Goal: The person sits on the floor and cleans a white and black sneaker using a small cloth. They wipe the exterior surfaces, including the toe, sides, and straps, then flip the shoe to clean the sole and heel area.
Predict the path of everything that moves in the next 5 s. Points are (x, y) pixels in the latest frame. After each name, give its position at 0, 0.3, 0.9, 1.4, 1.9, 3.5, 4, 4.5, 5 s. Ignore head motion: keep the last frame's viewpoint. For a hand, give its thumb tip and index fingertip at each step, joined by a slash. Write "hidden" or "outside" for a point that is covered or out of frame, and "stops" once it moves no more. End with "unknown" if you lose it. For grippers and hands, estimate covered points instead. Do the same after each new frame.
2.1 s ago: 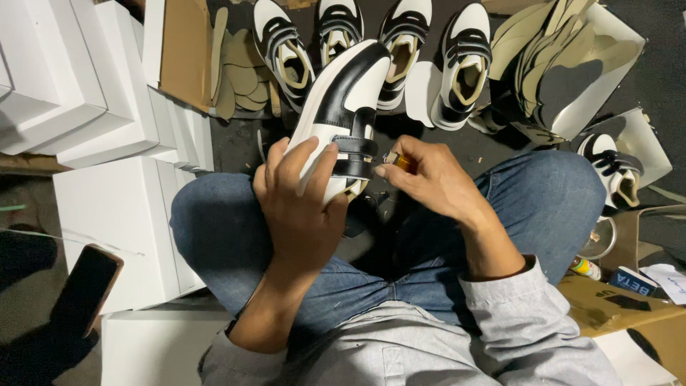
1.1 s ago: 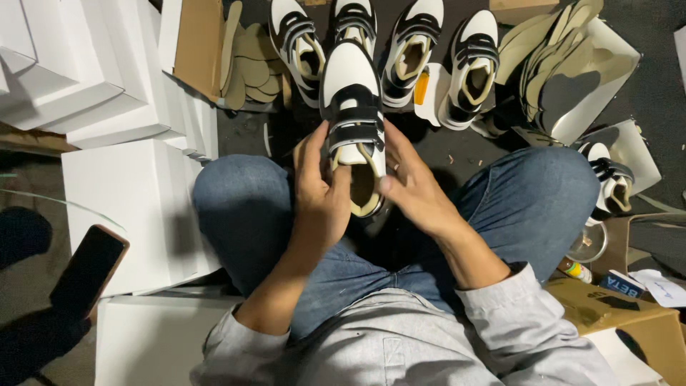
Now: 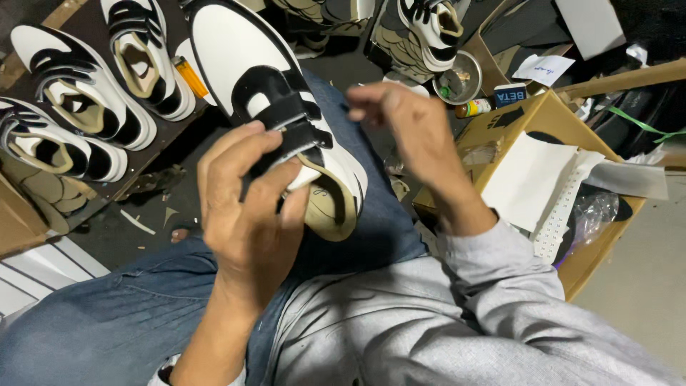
white heart-shaped card insert: hidden hidden hidden hidden hidden (137, 191) (217, 278) (289, 281) (296, 313)
left hand: (301, 175)/(295, 172) (314, 205)/(302, 186) (234, 264)/(223, 230) (226, 266)/(216, 234) (223, 266)/(212, 237) (139, 254)/(149, 249) (213, 324)/(227, 320) (252, 368)/(196, 306) outside/(279, 305)
right hand: (390, 104)/(353, 103) (411, 100)/(425, 93) (398, 140)/(412, 103) (429, 137)/(405, 145) (411, 128)/(409, 121) unknown

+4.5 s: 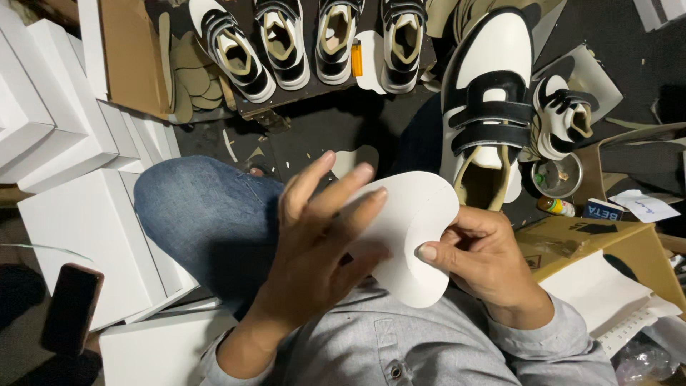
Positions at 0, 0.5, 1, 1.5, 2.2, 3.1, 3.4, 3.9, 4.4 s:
white and black strap sneaker: (488, 109) (488, 109) (488, 109) (488, 109) (510, 97) (503, 107) (499, 108) (498, 107) (489, 105)
white heart-shaped card insert: (405, 234) (427, 251) (437, 265) (467, 265) (549, 221) (511, 192) (500, 186) (512, 174) hidden
left hand: (389, 265)/(377, 197) (422, 336)/(431, 232) (439, 266)/(452, 267) (482, 274)/(502, 284) (525, 144)/(510, 163) (508, 209)/(499, 170) (486, 177)/(483, 176) (489, 150)/(491, 168) (461, 138)/(489, 110)
right hand: (422, 256)/(419, 240) (417, 279)/(432, 257) (430, 354)/(450, 257) (454, 304)/(485, 256) (538, 232)/(585, 208) (529, 228)/(532, 219) (502, 220)/(510, 212) (521, 189)/(529, 179) (523, 176)/(541, 136)

